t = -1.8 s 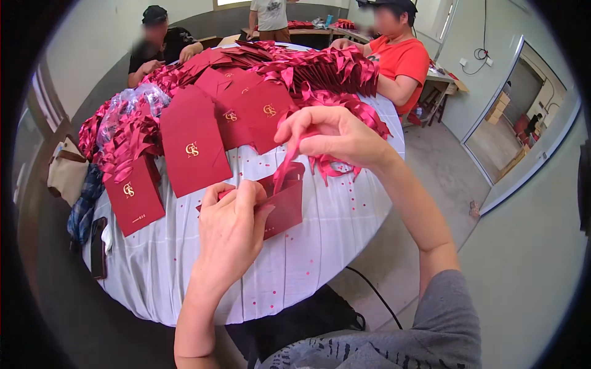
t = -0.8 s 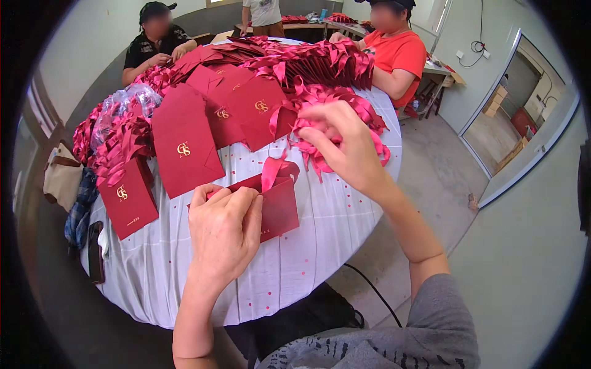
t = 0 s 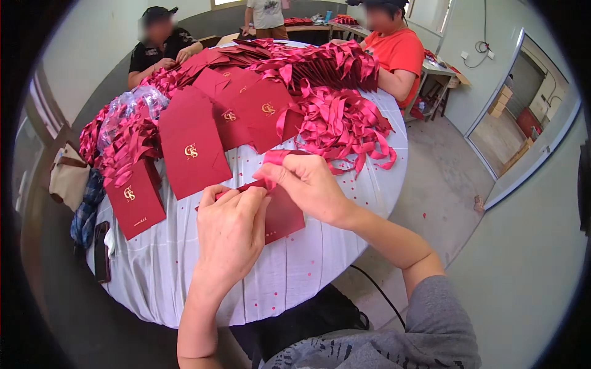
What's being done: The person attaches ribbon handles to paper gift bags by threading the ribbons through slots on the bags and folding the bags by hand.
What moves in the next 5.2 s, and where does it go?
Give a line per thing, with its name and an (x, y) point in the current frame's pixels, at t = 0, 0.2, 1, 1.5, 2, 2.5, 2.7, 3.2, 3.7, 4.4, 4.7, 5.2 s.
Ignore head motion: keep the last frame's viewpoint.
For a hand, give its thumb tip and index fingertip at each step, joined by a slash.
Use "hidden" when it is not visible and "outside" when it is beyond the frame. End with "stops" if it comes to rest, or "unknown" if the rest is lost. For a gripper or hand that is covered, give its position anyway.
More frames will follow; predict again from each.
red paper gift bag: (272, 212) (261, 217) (261, 237) (262, 254) (269, 256) (273, 259) (274, 256) (273, 261) (276, 263) stops
pink satin ribbon: (275, 161) (271, 154) (248, 206) (246, 223) (250, 224) (254, 228) (255, 226) (251, 236) (252, 237) (257, 236) (234, 227) (234, 222)
left hand: (262, 199)/(260, 200) (242, 200)/(251, 187) (225, 189)/(239, 191) (202, 178)/(216, 181) (209, 185)/(221, 189) (220, 192)/(222, 188) (222, 201)/(209, 179) (315, 271)/(318, 239) (316, 269)/(319, 240) (319, 268)/(324, 237) stops
right hand: (266, 166)/(262, 171) (265, 160)/(261, 171) (263, 178)/(261, 188) (258, 204)/(263, 206) (255, 196)/(249, 191) (266, 170)/(269, 160) (273, 171)/(269, 164) (277, 225)/(271, 219) (273, 227)/(272, 221) (241, 219)/(245, 217) (228, 226)/(237, 223) (223, 214)/(227, 210)

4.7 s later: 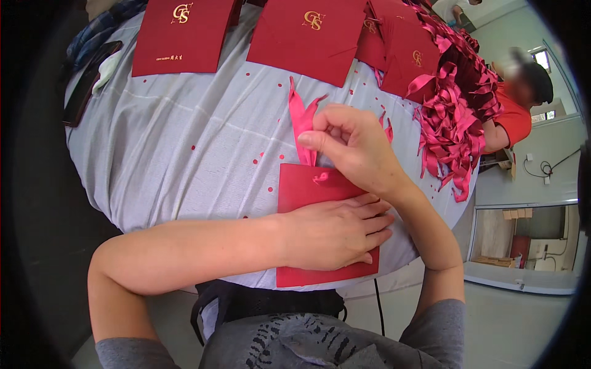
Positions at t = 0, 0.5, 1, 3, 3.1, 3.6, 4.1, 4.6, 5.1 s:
pink satin ribbon: (307, 148) (304, 138) (307, 138) (290, 126) (291, 121) (282, 109) (287, 127) (287, 128) (290, 134)
left hand: (369, 259)/(392, 228) (368, 257)/(390, 228) (371, 260)/(393, 230) (357, 261)/(384, 234) (355, 259)/(382, 233) (346, 252)/(376, 230) (352, 251)/(379, 230) (356, 252)/(380, 228) (357, 255)/(382, 232)
right hand: (302, 141)/(314, 144) (297, 120)/(303, 118) (311, 108)/(319, 98) (293, 143)/(302, 147) (289, 141)/(298, 146) (278, 118)/(290, 125) (288, 108)/(299, 121) (290, 108)/(300, 120) (291, 115)/(300, 124)

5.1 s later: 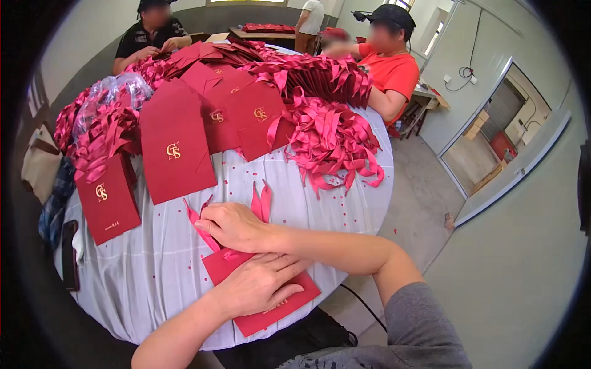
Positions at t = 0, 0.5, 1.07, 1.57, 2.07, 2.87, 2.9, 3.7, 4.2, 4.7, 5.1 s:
red paper gift bag: (260, 286) (260, 284) (262, 283) (261, 282) (271, 284) (266, 284) (266, 283) (103, 193) (114, 213) (100, 220) (100, 220)
pink satin ribbon: (207, 235) (208, 233) (208, 233) (208, 233) (242, 240) (248, 247) (247, 246) (87, 153) (96, 164) (89, 187) (89, 187)
red paper gift bag: (176, 152) (176, 152) (176, 152) (176, 152) (176, 152) (176, 152) (176, 152) (176, 152) (176, 152) (176, 152) (201, 167)
left hand: (300, 288)/(308, 261) (299, 286)/(307, 259) (300, 286)/(309, 259) (299, 287)/(312, 257) (243, 241)/(228, 237) (241, 247)/(229, 246) (240, 245)/(229, 245) (75, 159)/(73, 154) (119, 191)/(105, 157) (156, 163)/(140, 147) (173, 173)/(148, 148)
right hand: (199, 224)/(211, 224) (199, 220)/(210, 222) (200, 221)/(212, 222) (200, 222)/(211, 222) (205, 191)/(209, 202) (220, 162)/(221, 176) (222, 162)/(222, 176) (239, 142)/(235, 162) (233, 152)/(230, 170) (216, 186)/(213, 163) (219, 166)/(221, 168)

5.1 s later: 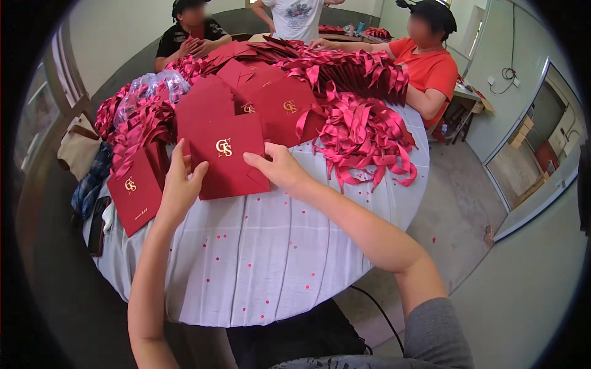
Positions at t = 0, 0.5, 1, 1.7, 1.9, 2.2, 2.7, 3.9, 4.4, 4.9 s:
red paper gift bag: (227, 157) (224, 160) (227, 167) (230, 168) (233, 168) (218, 161) (216, 163) (237, 193) (238, 199) (228, 190)
pink satin ribbon: hidden hidden hidden hidden hidden hidden (337, 162) (263, 201) (254, 180) (253, 188)
left hand: (200, 161)/(179, 138) (191, 161)/(192, 127) (189, 163)/(196, 145) (189, 160)/(189, 149) (195, 163)/(195, 153) (177, 155)/(175, 147) (180, 157)/(178, 152) (205, 168)/(214, 160) (208, 171)/(217, 163) (213, 180)/(214, 162)
right hand: (244, 157)/(247, 159) (240, 157)/(246, 115) (246, 154)/(228, 139) (239, 154)/(240, 140) (244, 150)/(243, 136) (308, 94)/(304, 91) (324, 149)/(329, 143) (225, 166)/(226, 163) (236, 175)/(242, 174) (237, 178)/(241, 176)

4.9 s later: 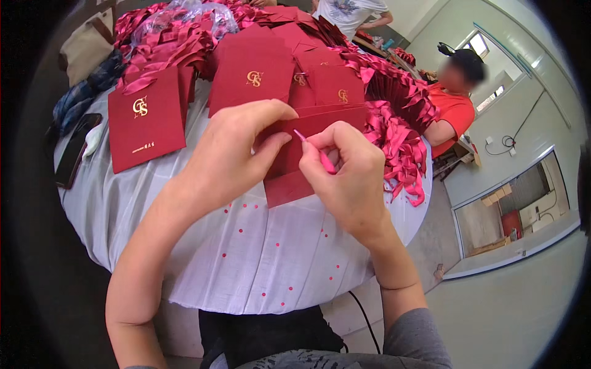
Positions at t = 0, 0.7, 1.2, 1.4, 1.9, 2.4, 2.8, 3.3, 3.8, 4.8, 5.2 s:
red paper gift bag: (300, 157) (315, 147) (291, 170) (301, 171) (315, 165) (323, 163) (319, 163) (318, 155) (327, 153) (309, 149) (307, 149)
pink satin ribbon: (327, 164) (308, 156) (312, 200) (310, 199) (307, 194) (312, 174) (298, 172) (299, 165) (335, 180) (318, 188) (305, 189)
left hand: (279, 138)/(290, 119) (280, 143)/(295, 129) (264, 140)/(281, 120) (263, 142)/(278, 120) (276, 143)/(293, 129) (293, 148)/(304, 137) (290, 148)/(302, 135) (285, 133)/(289, 126) (309, 124)/(320, 115) (294, 117)/(304, 106) (299, 117)/(307, 108)
right hand: (310, 147)/(319, 147) (294, 142)/(305, 140) (298, 137)/(303, 142) (299, 130)/(303, 142) (301, 106)/(298, 111) (282, 42)/(281, 51) (297, 19)/(298, 22) (307, 190)/(309, 183) (377, 212)/(376, 207) (364, 152)/(349, 148) (339, 138)/(333, 142)

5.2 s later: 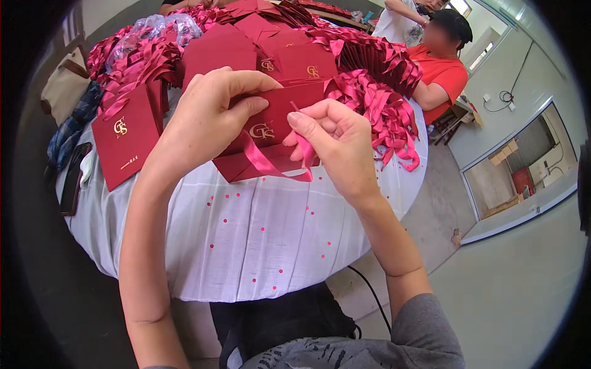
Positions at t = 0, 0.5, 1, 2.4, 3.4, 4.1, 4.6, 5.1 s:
red paper gift bag: (270, 132) (276, 132) (287, 135) (287, 150) (288, 153) (295, 157) (292, 156) (299, 154)
pink satin ribbon: (272, 172) (278, 183) (289, 194) (297, 168) (291, 88) (311, 86) (319, 79) (315, 84)
left hand: (254, 102)/(262, 92) (266, 114)/(274, 96) (278, 120)/(294, 103) (268, 134)/(273, 120) (263, 131)/(270, 119) (278, 135)/(275, 120) (281, 126)/(273, 122) (290, 128)/(275, 130)
right hand: (295, 114)/(293, 119) (292, 118)/(296, 125) (298, 113)/(297, 122) (283, 115)/(284, 111) (316, 32)/(310, 38) (293, 106)/(284, 110) (295, 81)/(287, 101) (320, 74)/(306, 84)

